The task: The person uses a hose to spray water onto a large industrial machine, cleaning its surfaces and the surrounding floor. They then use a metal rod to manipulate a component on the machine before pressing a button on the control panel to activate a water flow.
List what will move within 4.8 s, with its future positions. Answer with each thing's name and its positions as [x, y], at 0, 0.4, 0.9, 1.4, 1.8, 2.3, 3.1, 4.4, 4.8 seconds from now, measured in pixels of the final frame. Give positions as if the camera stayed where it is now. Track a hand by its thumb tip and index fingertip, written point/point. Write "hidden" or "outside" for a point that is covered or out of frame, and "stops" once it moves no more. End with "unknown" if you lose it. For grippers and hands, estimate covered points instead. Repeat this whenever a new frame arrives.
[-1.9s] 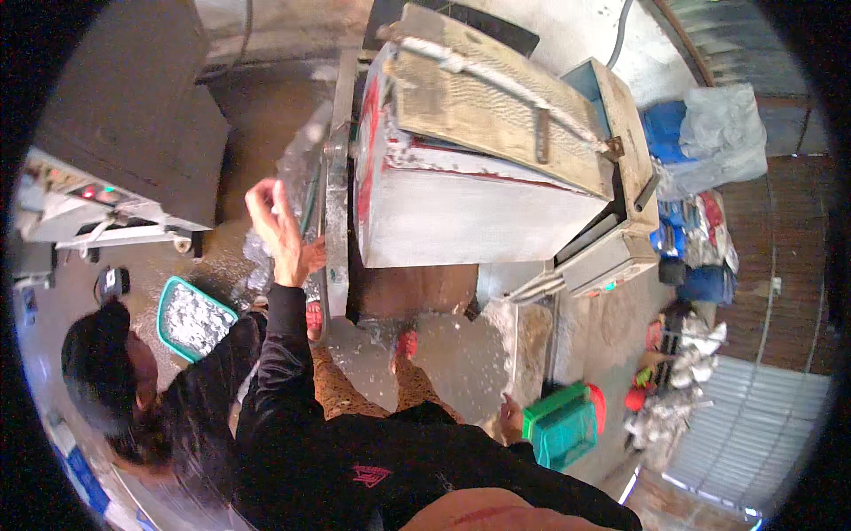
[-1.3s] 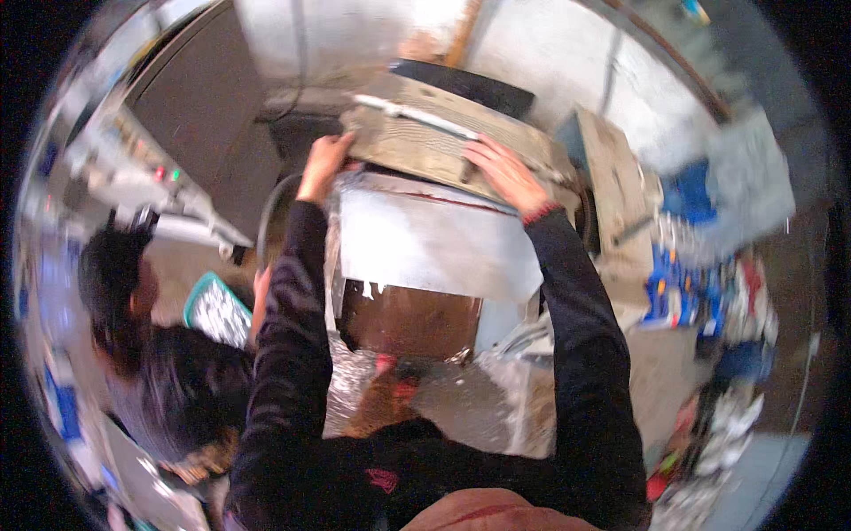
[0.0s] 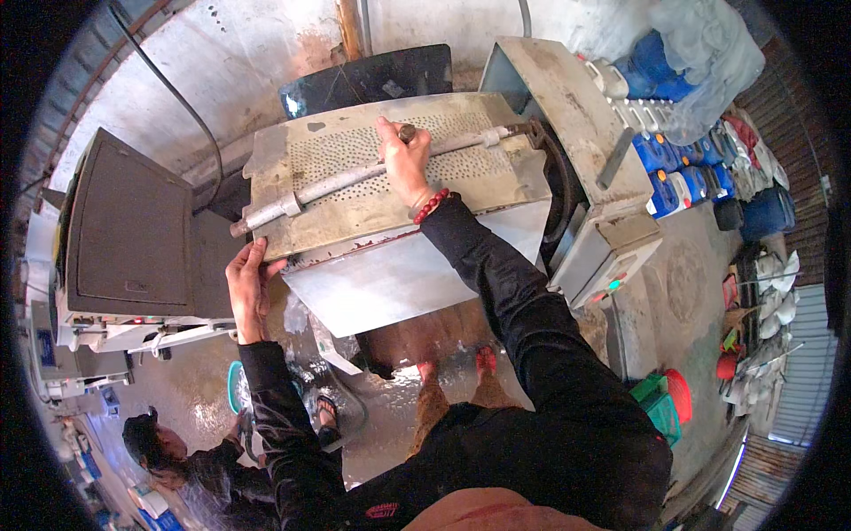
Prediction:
perforated beige drum lid: [396, 171] [398, 178] [403, 180] [383, 185] [378, 181] [372, 178] [368, 181] [421, 177] [421, 177]
metal locking bar with screw handle: [386, 163] [384, 165] [381, 153] [386, 140] [386, 160] [386, 157] [381, 159] [409, 151] [409, 151]
short dark metal pipe: [614, 158] [614, 158] [614, 158] [614, 158] [614, 158] [614, 158] hidden [627, 149] [553, 237]
left hand: [260, 237]/[271, 240] [275, 253]/[284, 263] [283, 251]/[275, 267] [291, 249]/[285, 265] [295, 249]/[289, 265] [298, 251]/[284, 263] [298, 249]/[286, 259] [470, 295]/[464, 274] [559, 253]/[543, 240]
right hand: [381, 121]/[383, 147] [383, 117]/[392, 148] [393, 101]/[402, 126] [430, 84]/[437, 105] [412, 101]/[428, 122] [404, 103]/[424, 120] [400, 108]/[397, 114] [598, 152]/[609, 150] [560, 254]/[549, 240]

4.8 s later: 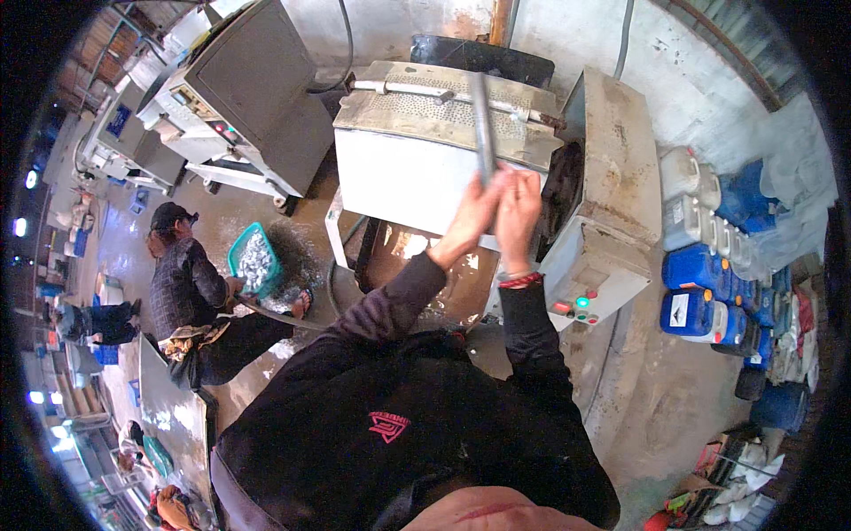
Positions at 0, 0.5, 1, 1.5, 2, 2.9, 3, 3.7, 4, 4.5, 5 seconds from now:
short dark metal pipe: [484, 133] [401, 111] [425, 102] [452, 106] [427, 141] [334, 454] [338, 464] [384, 457] [395, 453] [426, 480] [417, 466]
left hand: [505, 177]/[506, 175] [374, 121]/[374, 108] [414, 106]/[396, 108] [459, 129]/[438, 134] [439, 158]/[422, 158] [348, 461]/[346, 466] [351, 468]/[350, 475] [395, 455]/[394, 461] [405, 449]/[405, 456] [432, 470]/[434, 477] [425, 460]/[426, 466]
right hand: [507, 180]/[504, 167] [524, 302]/[520, 305] [530, 345]/[521, 345] [530, 348]/[519, 349] [507, 332]/[497, 336] [580, 292]/[564, 296] [585, 291]/[571, 296] [576, 292]/[565, 301] [570, 288]/[560, 300] stops

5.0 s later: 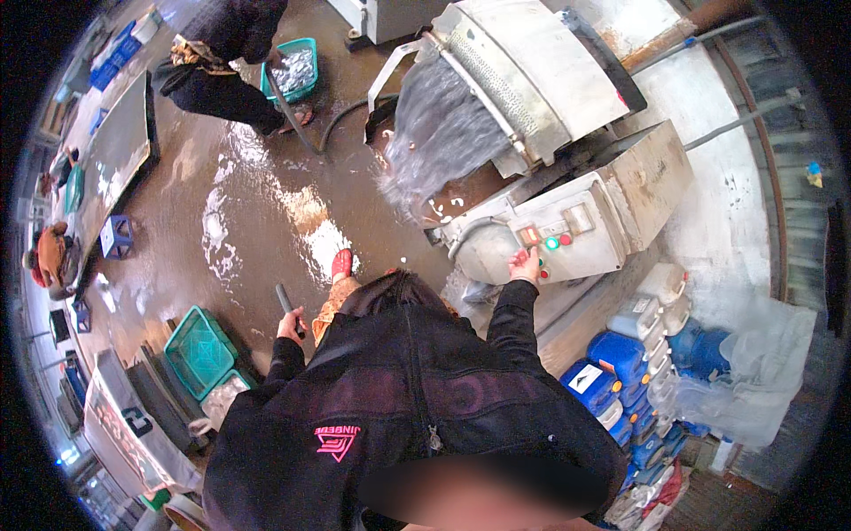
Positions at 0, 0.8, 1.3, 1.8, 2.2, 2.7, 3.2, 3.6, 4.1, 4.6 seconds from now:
short dark metal pipe: [289, 308] [289, 333] [290, 333] [288, 334] [289, 335] [286, 329] stops
left hand: [300, 308]/[296, 314] [300, 329]/[299, 335] [301, 327]/[300, 334] [300, 328]/[300, 333] [301, 329]/[299, 335] [295, 323]/[296, 332] stops

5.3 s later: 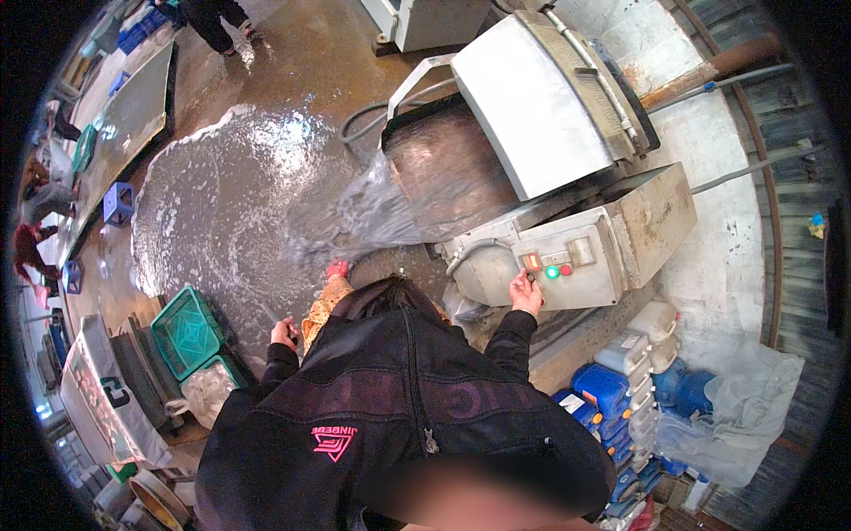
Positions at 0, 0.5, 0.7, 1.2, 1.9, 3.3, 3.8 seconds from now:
short dark metal pipe: [281, 325] [277, 323] [275, 319] [272, 315] [275, 321] [285, 343] [310, 227]
left hand: [290, 317]/[288, 324] [286, 315]/[286, 323] [286, 312]/[285, 323] [285, 310]/[283, 317] [286, 316]/[284, 323] [284, 332]/[285, 340] [321, 257]/[307, 247]

